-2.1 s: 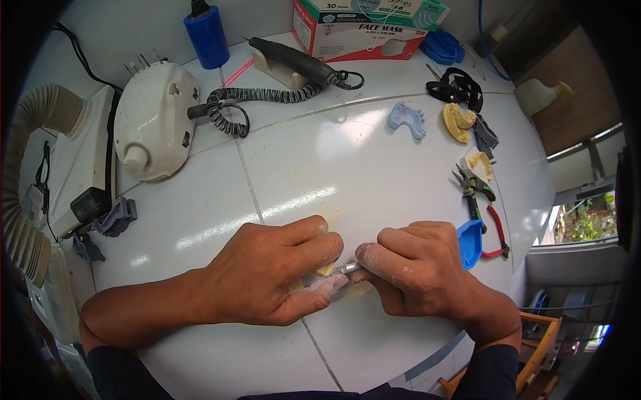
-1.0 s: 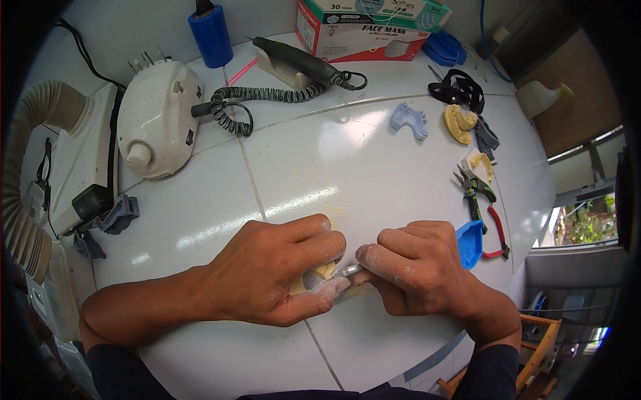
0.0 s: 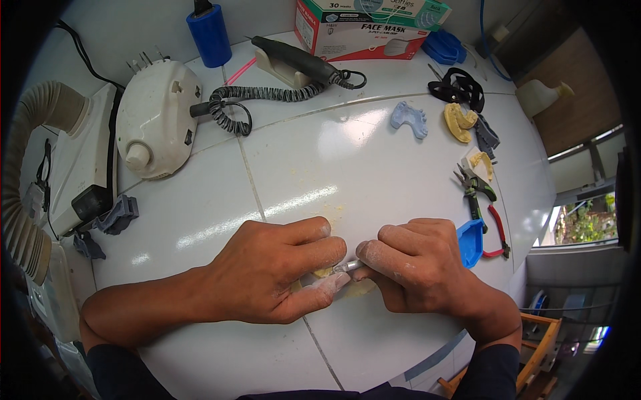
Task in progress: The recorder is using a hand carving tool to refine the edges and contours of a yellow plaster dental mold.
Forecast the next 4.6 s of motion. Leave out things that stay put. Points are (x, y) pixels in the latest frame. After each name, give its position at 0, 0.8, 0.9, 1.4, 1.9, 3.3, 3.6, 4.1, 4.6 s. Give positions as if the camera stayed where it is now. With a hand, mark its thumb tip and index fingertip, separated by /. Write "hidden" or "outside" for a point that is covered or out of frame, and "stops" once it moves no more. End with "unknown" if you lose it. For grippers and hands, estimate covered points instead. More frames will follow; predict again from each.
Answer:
yellow plaster dental mold: (319, 272) (312, 257) (311, 255) (308, 255) (310, 254) (308, 257) (309, 258) (309, 263) (309, 266)
metal carving knife: (352, 265) (355, 248) (356, 248) (356, 249) (354, 244) (357, 238) (355, 240) (354, 247) (356, 251)
left hand: (330, 287)/(318, 267) (334, 288)/(325, 247) (330, 283)/(327, 246) (332, 276)/(319, 253) (326, 280)/(318, 243) (325, 295)/(341, 249) (324, 295)/(340, 250) (325, 301)/(342, 251) (325, 304)/(344, 253)
right hand: (357, 271)/(373, 264) (361, 253)/(377, 247) (364, 255)/(379, 246) (377, 254)/(366, 239) (342, 268)/(368, 242) (339, 262)/(372, 232) (338, 261)/(371, 237) (341, 266)/(373, 244) (341, 271)/(373, 249)

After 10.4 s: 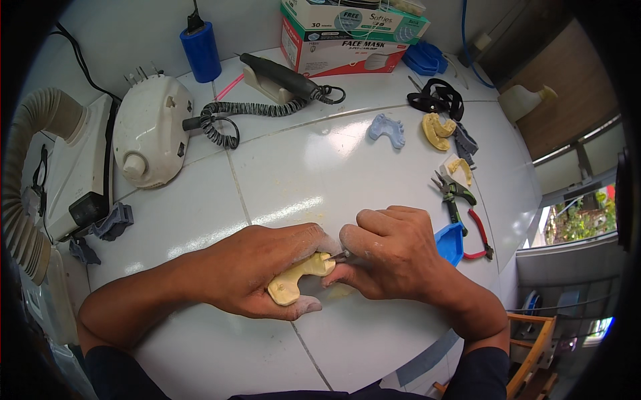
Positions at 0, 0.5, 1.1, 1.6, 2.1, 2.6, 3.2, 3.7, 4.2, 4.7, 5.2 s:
yellow plaster dental mold: (295, 274) (295, 273) (295, 273) (295, 274) (291, 267) (291, 267) (291, 269) (293, 271) (292, 271) (292, 272) (297, 258)
metal carving knife: (340, 257) (338, 258) (338, 259) (340, 261) (342, 254) (338, 254) (339, 258) (338, 260) (339, 260) (339, 266) (366, 226)
left hand: (312, 315)/(330, 259) (308, 311)/(327, 260) (306, 304)/(324, 259) (306, 304)/(324, 259) (317, 325)/(315, 250) (318, 322)/(313, 254) (320, 323)/(312, 255) (321, 321)/(311, 257) (321, 321)/(310, 257) (322, 320)/(308, 259) (327, 312)/(320, 241)
right hand: (323, 280)/(356, 248) (320, 281)/(356, 253) (321, 277)/(355, 257) (323, 278)/(357, 258) (324, 272)/(367, 249) (323, 270)/(362, 250) (324, 272)/(365, 257) (325, 274)/(362, 260) (329, 275)/(363, 260) (328, 278)/(361, 266) (336, 255)/(368, 227)

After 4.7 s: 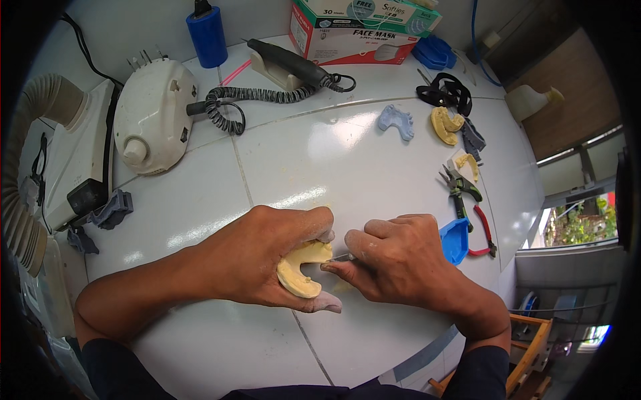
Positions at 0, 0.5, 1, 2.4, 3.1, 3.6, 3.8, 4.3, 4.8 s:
yellow plaster dental mold: (296, 263) (302, 249) (304, 239) (308, 220) (312, 218) (318, 222) stops
metal carving knife: (344, 258) (373, 218) (369, 187) (348, 222) (354, 216) (342, 221) stops
left hand: (326, 313)/(313, 251) (331, 305)/(325, 232) (332, 291)/(333, 214) (315, 226)/(331, 204) (304, 235)/(328, 190) (329, 225)/(330, 196) (328, 221)/(330, 195) (325, 222)/(336, 198) (328, 223)/(334, 208)
right hand: (333, 270)/(366, 259) (342, 247)/(375, 219) (380, 198)/(375, 189) (360, 232)/(364, 225) (364, 228)/(371, 226) (359, 234)/(357, 225) stops

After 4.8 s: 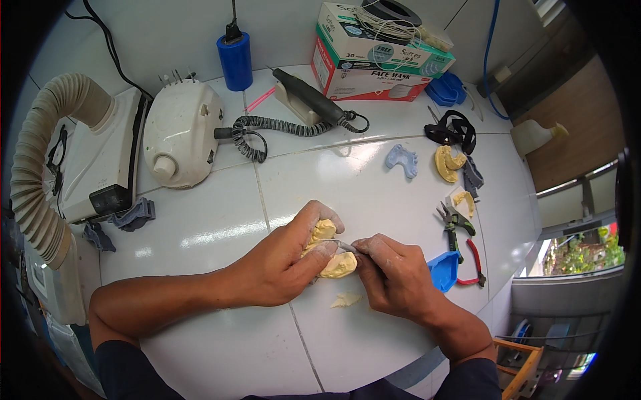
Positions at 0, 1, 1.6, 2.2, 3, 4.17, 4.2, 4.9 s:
left hand: (332, 247)/(338, 234) (334, 248)/(326, 239) (334, 249)/(326, 235) (331, 250)/(325, 237) (330, 250)/(330, 237) (334, 253)/(325, 239) stops

